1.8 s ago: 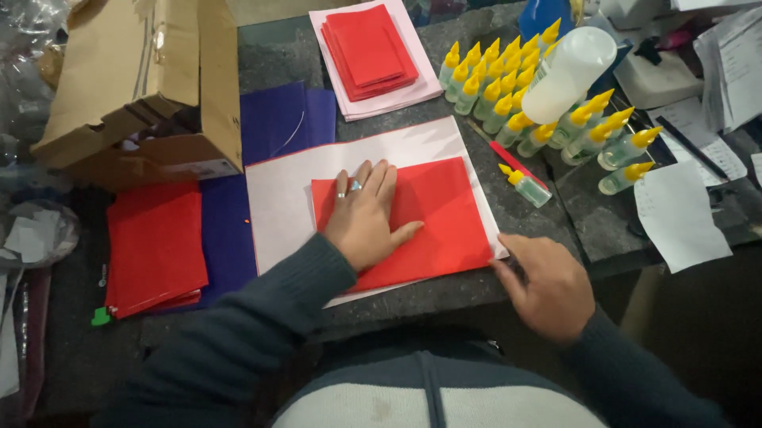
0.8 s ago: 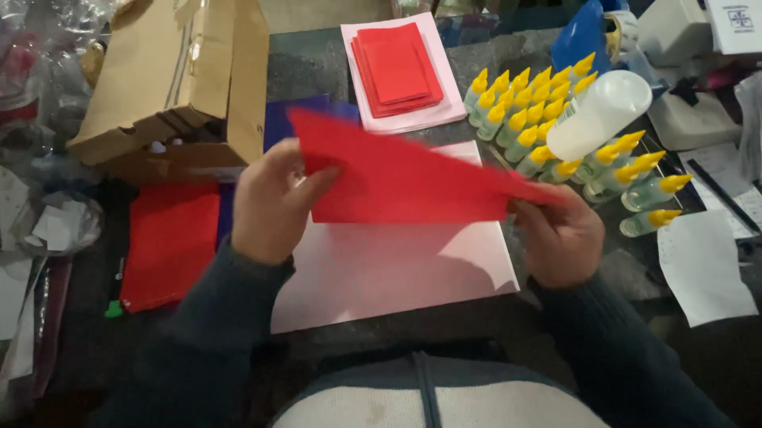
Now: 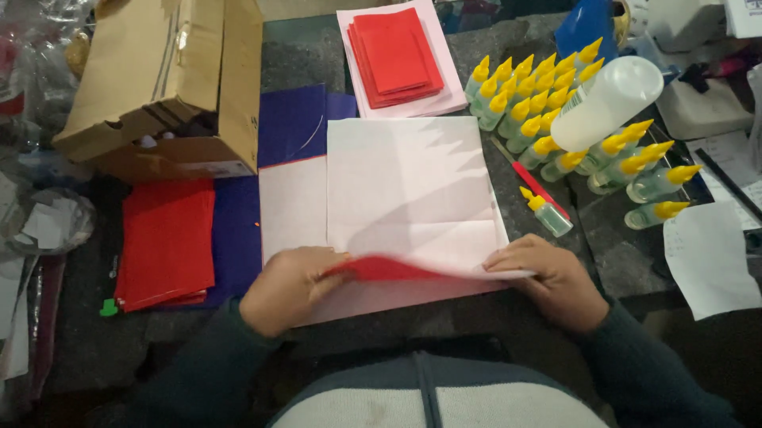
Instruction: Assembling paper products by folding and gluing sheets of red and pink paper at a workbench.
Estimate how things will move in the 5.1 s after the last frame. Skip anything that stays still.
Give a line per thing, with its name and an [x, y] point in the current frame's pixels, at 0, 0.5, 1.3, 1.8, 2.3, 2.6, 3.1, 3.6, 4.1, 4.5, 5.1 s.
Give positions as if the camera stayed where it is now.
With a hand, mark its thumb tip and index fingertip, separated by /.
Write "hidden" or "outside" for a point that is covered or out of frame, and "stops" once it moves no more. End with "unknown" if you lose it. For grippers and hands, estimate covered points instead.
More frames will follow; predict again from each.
red paper sheet with pale back: [412, 208] [412, 200] [409, 202] [408, 205] [408, 198] [407, 202] [407, 202] [407, 202] [410, 201] [410, 206] [391, 127]
left hand: [352, 281]/[358, 268] [354, 256]/[333, 244] [348, 255]/[328, 246] [347, 265]/[327, 249] [415, 280]/[412, 236] [447, 307]/[455, 254] [436, 287]/[435, 238] [439, 296]/[439, 247] [396, 150]/[378, 128] [398, 136]/[389, 127] [253, 112]/[237, 97]
right hand: [509, 279]/[494, 269] [495, 250]/[500, 255] [486, 254]/[499, 260] [485, 256]/[499, 262] [483, 257]/[497, 263] [481, 258]/[498, 261] [480, 259]/[496, 263] [482, 255]/[497, 262] [486, 256]/[501, 261] [494, 253]/[501, 256] [519, 218]/[553, 164]

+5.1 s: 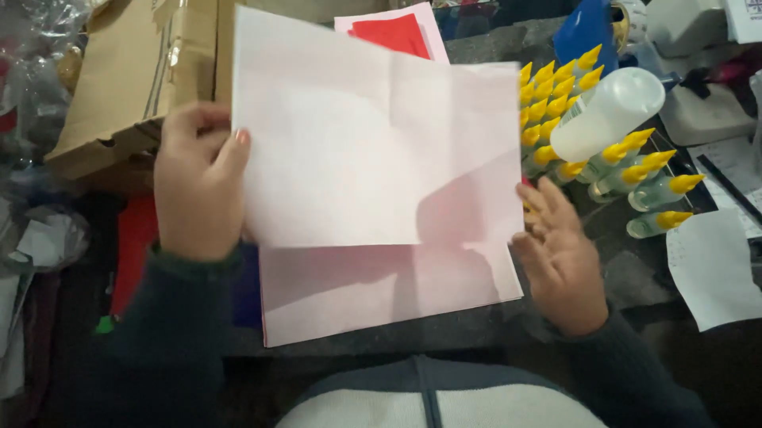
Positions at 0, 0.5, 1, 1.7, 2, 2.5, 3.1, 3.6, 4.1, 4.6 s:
red paper sheet with pale back: [381, 145] [334, 218] [336, 208] [372, 214] [372, 202] [368, 190] [363, 186] [366, 184] [369, 181] [354, 187]
left hand: [240, 133]/[224, 119] [295, 311]/[303, 270] [399, 352]/[400, 257] [342, 283]/[334, 292] [340, 252]/[331, 256] [339, 255]/[314, 232] [392, 290]/[385, 243] [397, 292]/[389, 244] [399, 297]/[395, 246] [403, 312]/[397, 247]
right hand: [514, 234]/[547, 179] [458, 176]/[440, 151] [474, 290]/[446, 254] [494, 250]/[492, 240] [480, 225]/[493, 204] [475, 220]/[494, 198] [474, 220]/[494, 199] [475, 218]/[494, 198] [474, 219]/[493, 196] [460, 233]/[468, 200]

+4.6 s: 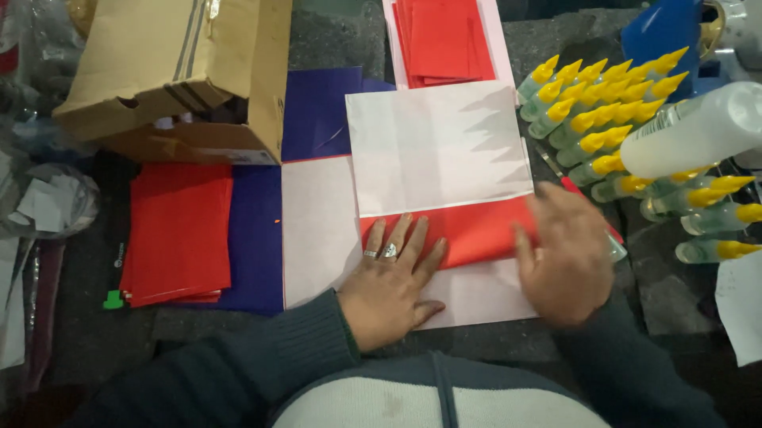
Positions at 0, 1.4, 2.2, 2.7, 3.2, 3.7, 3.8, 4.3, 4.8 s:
red paper sheet with pale back: [443, 178] [458, 191] [444, 194] [443, 180] stops
large white glue bottle: [693, 132] [694, 120] [709, 128] [457, 190] [419, 195] stops
left hand: [441, 310]/[440, 240] [419, 319]/[427, 255] [432, 327]/[429, 262] [424, 321]/[421, 293] stops
right hand: [515, 232]/[532, 198] [685, 134]/[748, 95] [715, 144]/[720, 115] [437, 211]/[447, 181] [399, 212]/[414, 184] stops

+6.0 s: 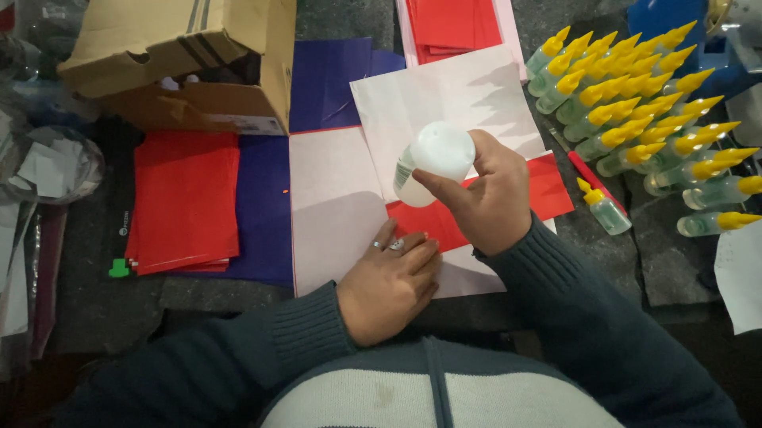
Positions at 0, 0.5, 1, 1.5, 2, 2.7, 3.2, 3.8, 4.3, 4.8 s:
large white glue bottle: [433, 164] [446, 160] [445, 160] [461, 156] [479, 150] [504, 143] [529, 135] [563, 125] [582, 121] [591, 116]
right hand: [419, 172]/[437, 148] [430, 168]/[447, 144] [428, 170]/[446, 146] [445, 162]/[461, 140] [462, 156]/[481, 132] [488, 147]/[508, 126] [512, 140]/[531, 118] [545, 127]/[573, 107] [562, 122]/[591, 101] [575, 119]/[607, 105]

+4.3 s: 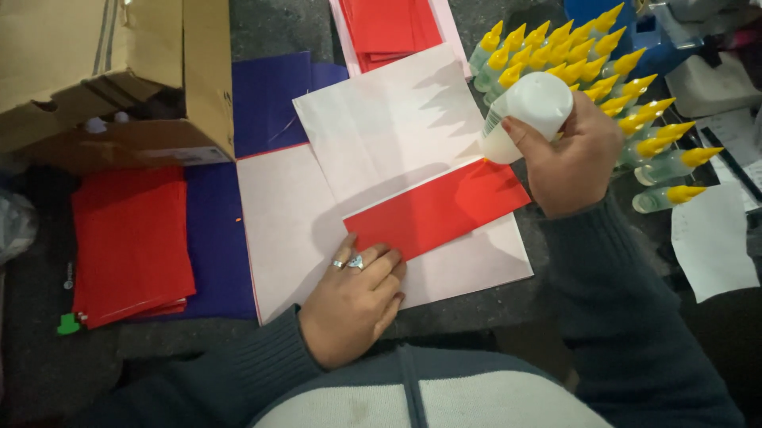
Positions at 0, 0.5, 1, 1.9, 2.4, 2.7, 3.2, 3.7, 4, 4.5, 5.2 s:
large white glue bottle: [526, 118] [535, 112] [519, 117] [709, 88] [733, 111] [598, 151] [581, 158] [570, 167] [576, 162] [560, 169] [557, 175]
right hand: [507, 120]/[532, 98] [521, 116]/[549, 99] [503, 119]/[530, 98] [725, 116]/[733, 93] [724, 130]/outside [590, 159]/[637, 144] [571, 164]/[620, 148] [562, 174]/[605, 153] [568, 167]/[609, 153] [551, 176]/[593, 160] [546, 181]/[591, 168]

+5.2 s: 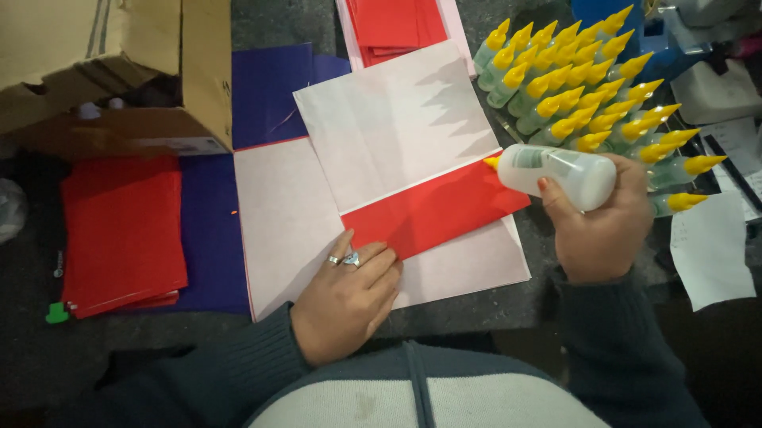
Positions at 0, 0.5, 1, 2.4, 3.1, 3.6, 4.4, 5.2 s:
large white glue bottle: [555, 175] [527, 186] [534, 184] [463, 213] [439, 217] [702, 157] [742, 103] [650, 84]
right hand: [544, 180]/[589, 169] [518, 193]/[557, 176] [525, 189]/[570, 170] [455, 224]/[492, 193] [436, 228]/[466, 196] [714, 192]/[732, 156] [742, 125]/outside [645, 90]/[705, 52]

